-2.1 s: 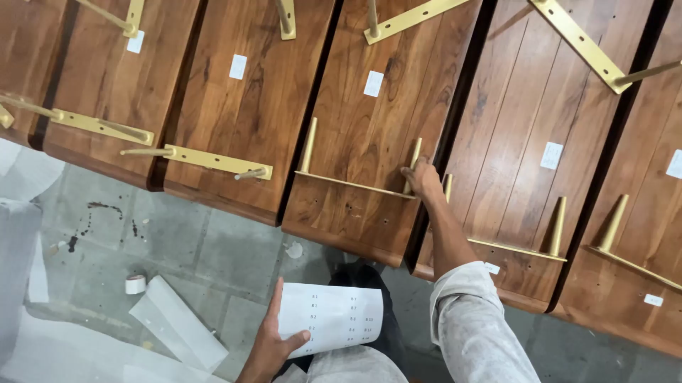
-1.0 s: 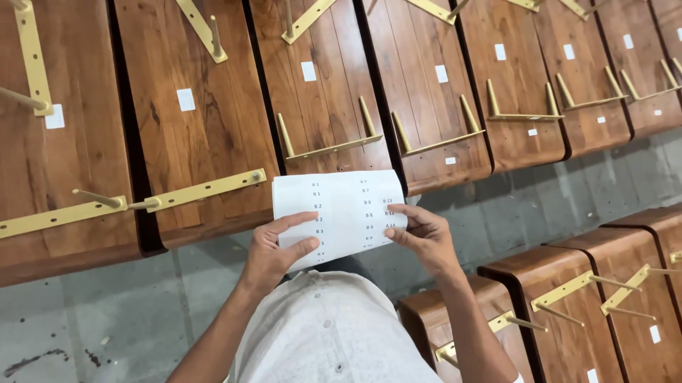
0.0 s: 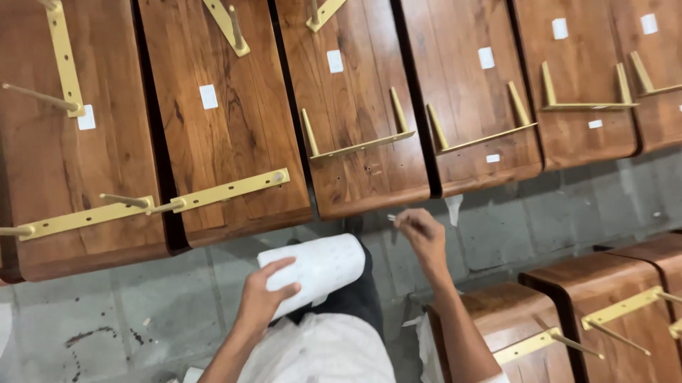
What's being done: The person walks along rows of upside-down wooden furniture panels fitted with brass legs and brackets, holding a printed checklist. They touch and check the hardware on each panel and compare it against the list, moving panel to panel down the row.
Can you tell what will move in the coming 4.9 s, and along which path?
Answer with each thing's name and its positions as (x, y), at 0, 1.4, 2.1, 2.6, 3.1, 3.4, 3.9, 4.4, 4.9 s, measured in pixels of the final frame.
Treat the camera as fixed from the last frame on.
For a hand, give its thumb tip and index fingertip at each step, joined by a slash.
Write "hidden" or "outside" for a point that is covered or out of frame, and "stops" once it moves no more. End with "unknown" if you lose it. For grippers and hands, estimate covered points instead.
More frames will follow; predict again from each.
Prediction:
white printed label sheets: (314, 271) (279, 306) (281, 310) (287, 303) (291, 298) (299, 295) (293, 263) (312, 259) (313, 263)
small white sticker: (392, 218) (375, 141) (372, 141) stops
left hand: (299, 288)/(295, 260) (259, 323)/(262, 306) (261, 335)/(266, 315) (255, 321)/(271, 308) (276, 319)/(276, 302) (281, 313)/(280, 297) (276, 289)/(272, 267) (291, 272)/(290, 250) (293, 277)/(293, 255)
right hand: (402, 226)/(400, 222) (374, 139)/(384, 129) (377, 139)/(380, 139) (365, 142)/(381, 137) (382, 147)/(377, 132) (337, 204)/(345, 182) (352, 228)/(348, 222) (354, 263)/(348, 245) (357, 265)/(353, 253)

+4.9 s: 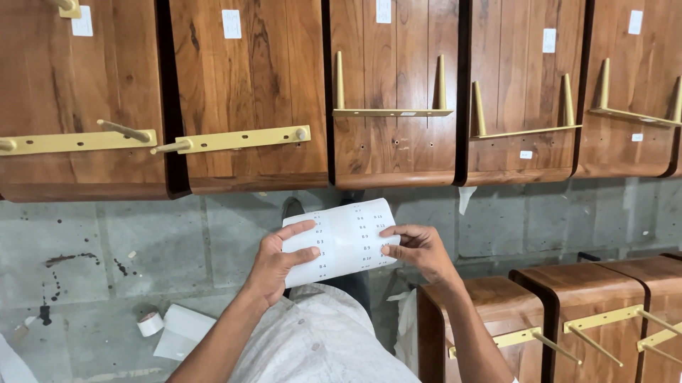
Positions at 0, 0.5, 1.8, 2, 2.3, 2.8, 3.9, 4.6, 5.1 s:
white printed label sheets: (339, 240) (316, 238) (283, 241) (281, 239) (278, 234) (265, 240) (254, 250) (193, 259) (129, 238)
brass two-leg bracket: (243, 138) (243, 138) (243, 138) (243, 138) (243, 138) (243, 138) (239, 138) (261, 121) (245, 117)
small white sticker: hidden (396, 219) (379, 145) stops
left hand: (318, 254)/(317, 227) (299, 251)/(293, 227) (272, 258)/(265, 236) (269, 255)/(262, 235) (265, 252)/(259, 231) (251, 259)/(247, 238) (244, 270)/(235, 252) (169, 286)/(172, 261) (64, 248)/(94, 212)
right hand: (385, 250)/(381, 235) (387, 228)/(388, 223) (378, 145)/(384, 138) (381, 144)/(389, 148) (378, 153)/(385, 159) (384, 148)/(389, 155) (286, 130)/(292, 123) (301, 78)/(310, 91) (192, 250)/(205, 206)

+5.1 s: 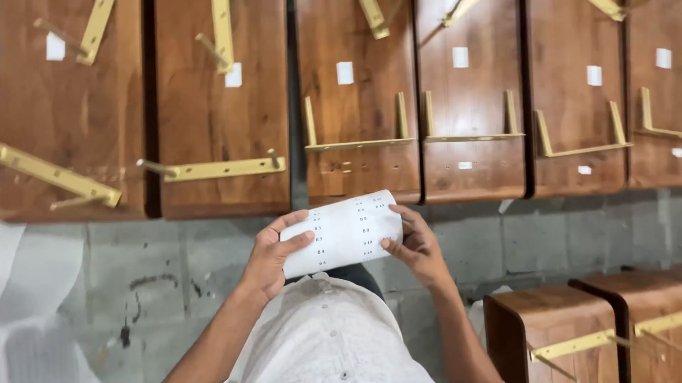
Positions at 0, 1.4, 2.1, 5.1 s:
white printed label sheets: (341, 233) (397, 261) (340, 259) hidden
small white sticker: hidden (450, 253) (401, 197) (371, 140)
left hand: (311, 238)/(310, 215) (383, 259)/(376, 227) (322, 251)/(313, 234) unknown
right hand: (385, 242)/(391, 208) (442, 262)/(441, 242) (403, 206)/(404, 201) (368, 141)/(381, 141)

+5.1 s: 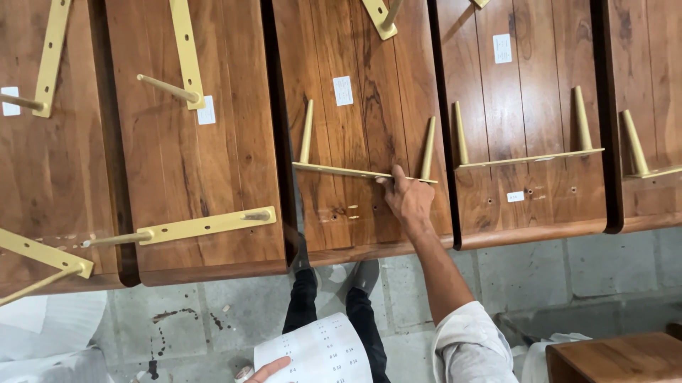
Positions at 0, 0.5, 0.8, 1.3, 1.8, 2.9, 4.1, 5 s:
white printed label sheets: hidden hidden hidden (315, 361) (316, 374) outside outside outside
small white sticker: hidden hidden hidden hidden hidden hidden outside (392, 270)
right hand: (379, 179)/(397, 178) (375, 176)/(397, 174) (393, 186)/(398, 175) (378, 231)/(402, 205) (380, 295)/(377, 264) outside outside/(395, 374) (399, 255)/(400, 249)

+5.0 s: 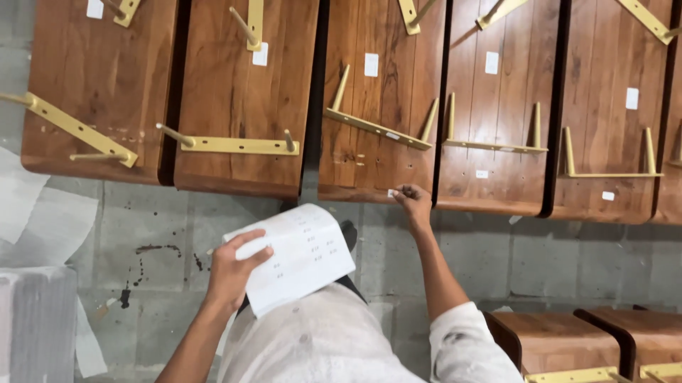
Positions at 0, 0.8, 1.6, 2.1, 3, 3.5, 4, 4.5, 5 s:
white printed label sheets: (292, 256) (254, 223) (251, 202) (262, 216) (268, 230) (239, 248) (103, 262) (99, 246) (79, 256)
small white sticker: (392, 193) (386, 160) stops
left hand: (272, 253)/(267, 233) (235, 219)/(235, 209) (231, 206)/(233, 196) (239, 217)/(241, 205) (219, 253)/(195, 200) (171, 280)/(147, 214) (17, 281)/outside (78, 252)/(108, 231) (68, 319)/(117, 266)
right hand: (395, 191)/(396, 188) (388, 162)/(394, 161) (393, 164)/(395, 175) (372, 188)/(377, 196) (334, 285)/(366, 252) (303, 299)/(339, 271) (195, 315)/(225, 288) (93, 346)/(102, 302) (97, 342)/(105, 285)

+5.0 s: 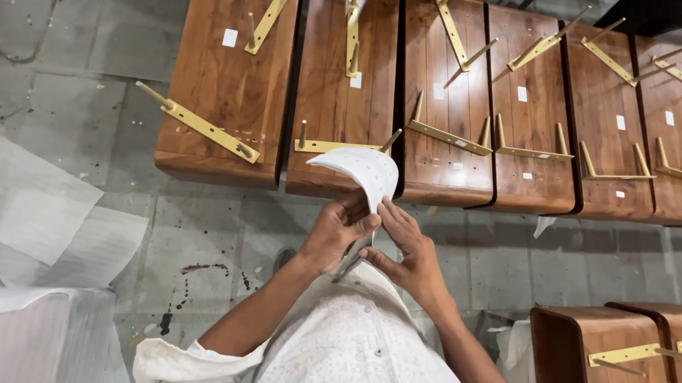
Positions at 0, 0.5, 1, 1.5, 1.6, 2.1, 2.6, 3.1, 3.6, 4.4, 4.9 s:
white printed label sheets: (364, 181) (372, 171) (366, 182) (382, 210) (391, 215) (400, 229) (397, 247) (374, 262) (389, 268) (376, 290) (356, 302)
left hand: (377, 219)/(382, 193) (395, 235)/(394, 204) (381, 228)/(381, 205) (347, 222)/(366, 180) (342, 232)/(371, 189) (334, 259)/(363, 210) (356, 264)/(366, 226) (356, 265)/(357, 257) (372, 278)/(366, 263) (369, 330)/(363, 324) (347, 340)/(341, 332)
right hand: (362, 255)/(380, 204) (392, 241)/(388, 205) (387, 253)/(381, 204) (448, 217)/(425, 195) (472, 190)/(448, 175) (474, 204)/(525, 178) (447, 263)/(501, 233) (359, 272)/(360, 253) (376, 281)/(378, 266) (374, 329)/(372, 309) (358, 342)/(356, 328)

